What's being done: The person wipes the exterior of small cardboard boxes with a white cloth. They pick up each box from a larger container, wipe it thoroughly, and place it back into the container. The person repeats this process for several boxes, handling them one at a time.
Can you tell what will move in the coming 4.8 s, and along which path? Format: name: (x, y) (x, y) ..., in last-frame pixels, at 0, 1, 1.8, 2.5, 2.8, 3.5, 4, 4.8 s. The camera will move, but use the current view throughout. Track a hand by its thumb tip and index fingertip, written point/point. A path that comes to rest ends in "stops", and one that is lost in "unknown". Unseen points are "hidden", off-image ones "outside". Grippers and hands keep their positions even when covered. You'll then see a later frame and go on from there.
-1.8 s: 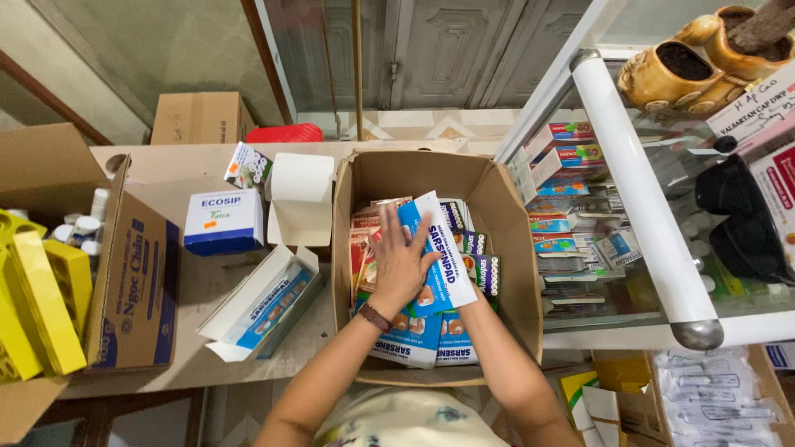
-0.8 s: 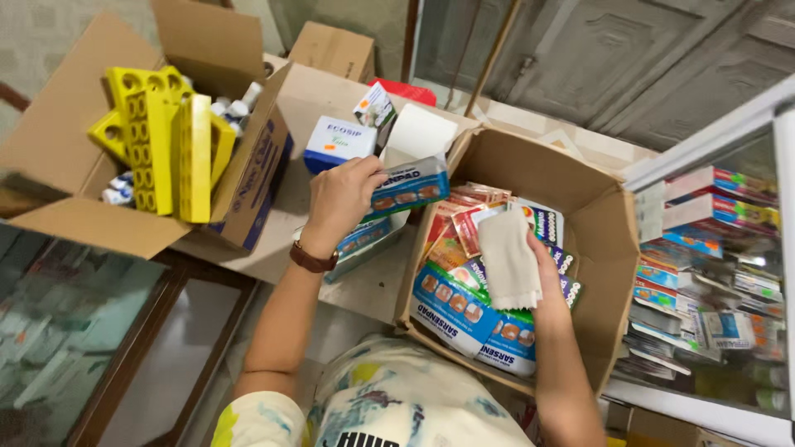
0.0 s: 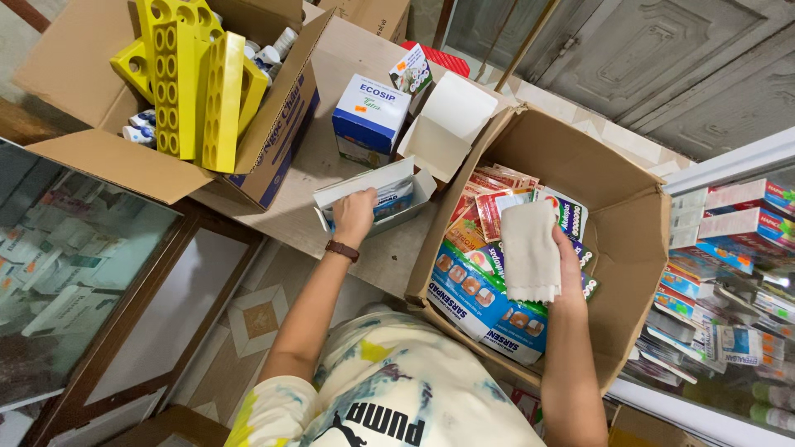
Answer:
white cloth: (530, 251) (552, 248) (603, 250) (542, 215) (484, 218) (571, 197) (475, 225) (554, 202)
blue and white Sarsenpad packet: (389, 201) (372, 207) stops
blue and white Sarsenpad packet: (465, 291) (458, 298) (494, 265) (546, 208) (527, 190) (515, 232) (514, 179) (530, 258)
left hand: (374, 199)/(372, 200) (481, 274)/(480, 269) (494, 269)/(498, 262) (535, 193)/(545, 172) (503, 176)/(534, 179) (521, 220)/(550, 241) (503, 160)/(540, 165) (526, 244)/(538, 207)
right hand: (556, 228)/(532, 221) (587, 235)/(561, 222) (628, 253)/(622, 236) (520, 228)/(549, 203) (461, 248)/(475, 217) (546, 215)/(574, 192) (460, 259)/(467, 224) (564, 239)/(540, 225)

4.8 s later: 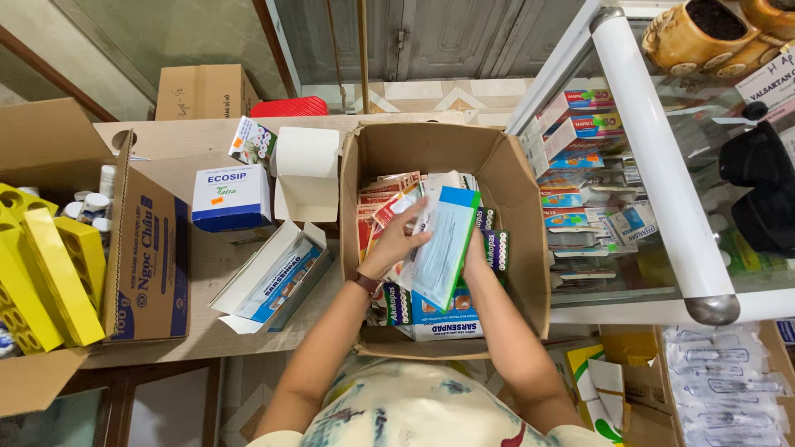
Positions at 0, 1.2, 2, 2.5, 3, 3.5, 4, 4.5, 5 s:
white cloth: (442, 183) (396, 225) (453, 194) (368, 246) (426, 227) (432, 274) (452, 262) (434, 238) (435, 239)
blue and white Sarsenpad packet: (441, 246) (382, 217) (419, 252) (397, 209) (407, 226) (448, 243) (411, 241) (258, 253) (297, 265)
left hand: (431, 236)/(425, 198) (360, 201)/(388, 186) (414, 216)/(444, 218) (370, 197)/(406, 188) (396, 207)/(410, 191) (430, 234)/(428, 187) (395, 221)/(389, 207) (254, 255)/(243, 255) (287, 266)/(280, 266)
right hand: (467, 210)/(444, 208) (383, 261)/(398, 221) (440, 209)/(461, 181) (372, 284)/(365, 246) (419, 225)/(428, 193) (440, 210)/(415, 206) (438, 207)/(410, 211) (438, 210)/(414, 213) (437, 211)/(412, 217)

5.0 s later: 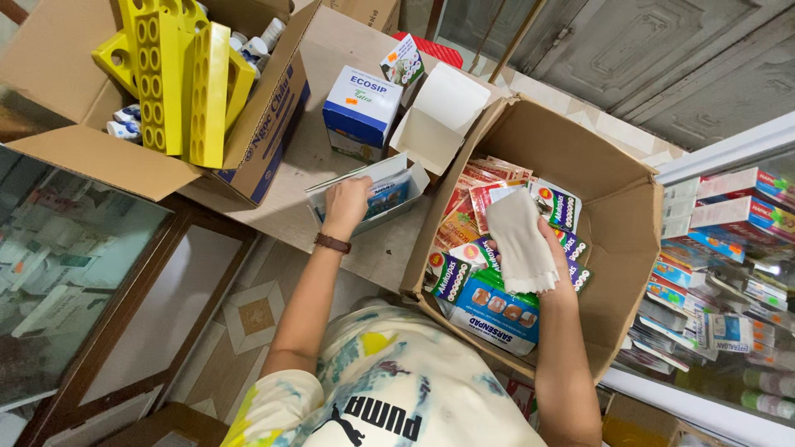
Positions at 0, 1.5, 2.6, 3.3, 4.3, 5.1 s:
white cloth: (522, 241) (568, 234) (568, 221) (481, 210) (494, 204) (571, 232)
blue and white Sarsenpad packet: (386, 195) (365, 199) stops
blue and white Sarsenpad packet: (496, 312) (486, 308) (526, 195) (503, 175) (527, 197) (528, 226)
left hand: (372, 191)/(366, 188) (489, 296)/(495, 284) (520, 188)/(531, 184) (479, 156)/(510, 153) (493, 174)/(526, 179) (521, 193)/(546, 211)
right hand: (542, 217)/(510, 210) (607, 227)/(567, 207) (569, 225)/(596, 205) (457, 242)/(479, 206) (470, 232)/(492, 197) (593, 226)/(577, 206)

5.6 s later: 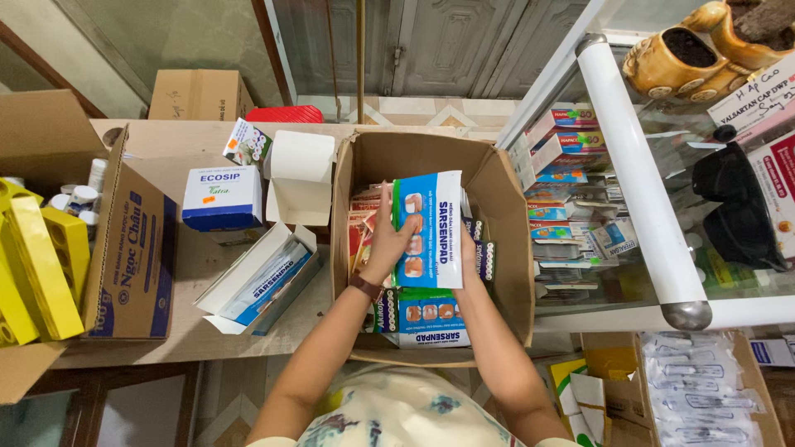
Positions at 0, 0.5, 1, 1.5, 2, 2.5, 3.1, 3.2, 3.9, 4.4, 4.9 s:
white cloth: (466, 209) (419, 218) (370, 245) (455, 209) (383, 239) (426, 234) (431, 280) (435, 281) (440, 245) (439, 246) (447, 237)
blue and white Sarsenpad packet: (427, 231) (404, 225) (408, 207) (432, 252) (410, 207) (413, 222) (446, 249) (442, 254) (272, 247) (290, 261) (290, 262)
left hand: (415, 218)/(393, 186) (389, 203)/(423, 201) (373, 200)/(402, 192) (425, 225)/(451, 225) (386, 204)/(411, 196) (402, 208)/(414, 195) (423, 224)/(441, 200) (424, 225)/(431, 213) (264, 247)/(252, 248) (280, 263)/(275, 264) (285, 256)/(284, 254)
right hand: (457, 219)/(437, 211) (410, 238)/(424, 204) (367, 274)/(366, 238) (454, 210)/(466, 190) (381, 270)/(381, 233) (425, 226)/(428, 202) (446, 211)/(419, 198) (446, 213)/(417, 202) (448, 215)/(419, 208) (448, 216)/(416, 216) (462, 209)/(428, 206)

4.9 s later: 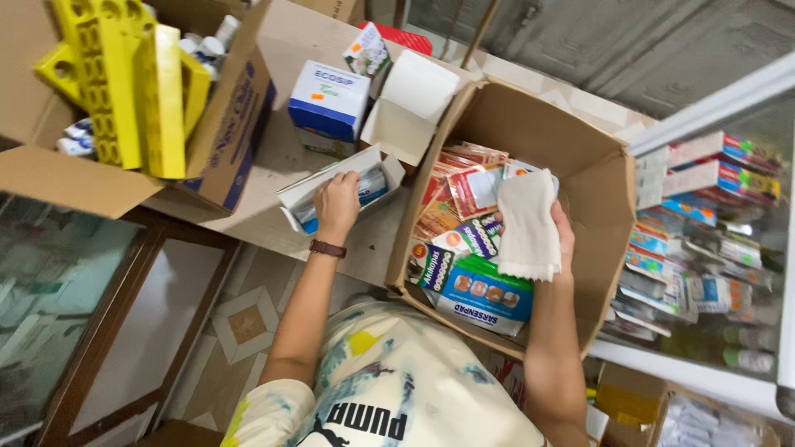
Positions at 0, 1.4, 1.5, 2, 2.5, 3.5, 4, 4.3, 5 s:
white cloth: (528, 225) (557, 223) (562, 223) (522, 208) (457, 204) (474, 195) (546, 194) (550, 219) (538, 209)
blue and white Sarsenpad packet: (365, 190) (348, 201) stops
blue and white Sarsenpad packet: (483, 297) (495, 275) (500, 259) (530, 175) (508, 161) (526, 177) (521, 206) (526, 198) (522, 225)
left hand: (358, 183)/(358, 180) (478, 263)/(475, 258) (486, 248)/(473, 244) (497, 179)/(503, 178) (456, 140)/(500, 145) (474, 155)/(509, 165) (497, 179)/(523, 186) (486, 161)/(516, 173) (509, 206)/(514, 192)
right hand: (559, 203)/(519, 187) (596, 211)/(567, 190) (596, 212)/(580, 190) (522, 203)/(545, 182) (440, 233)/(458, 193) (459, 222)/(479, 186) (529, 204)/(557, 181) (574, 207)/(548, 187) (540, 209)/(551, 190)

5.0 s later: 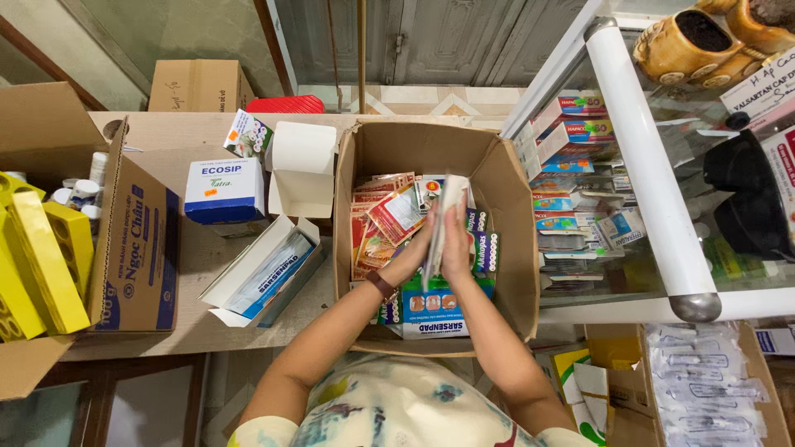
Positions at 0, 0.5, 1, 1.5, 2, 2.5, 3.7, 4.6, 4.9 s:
white cloth: (452, 211) (367, 244) (445, 212) (373, 237) (431, 213) (433, 270) (440, 236) (457, 223) (466, 217)
blue and white Sarsenpad packet: (436, 233) (395, 198) (413, 239) (407, 197) (398, 218) (462, 236) (286, 253) (298, 251) (268, 278)
left hand: (427, 218)/(432, 202) (365, 204)/(388, 180) (406, 207)/(438, 210) (380, 198)/(410, 185) (397, 198)/(417, 185) (440, 228)/(442, 183) (263, 259)/(260, 255) (294, 245)/(289, 240) (418, 261)/(419, 258)
right hand: (451, 211)/(458, 190) (361, 273)/(361, 234) (438, 203)/(455, 179) (369, 269)/(366, 231) (421, 219)/(436, 189) (457, 208)/(438, 194) (448, 203)/(417, 203) (477, 192)/(437, 193) (492, 190)/(451, 188)

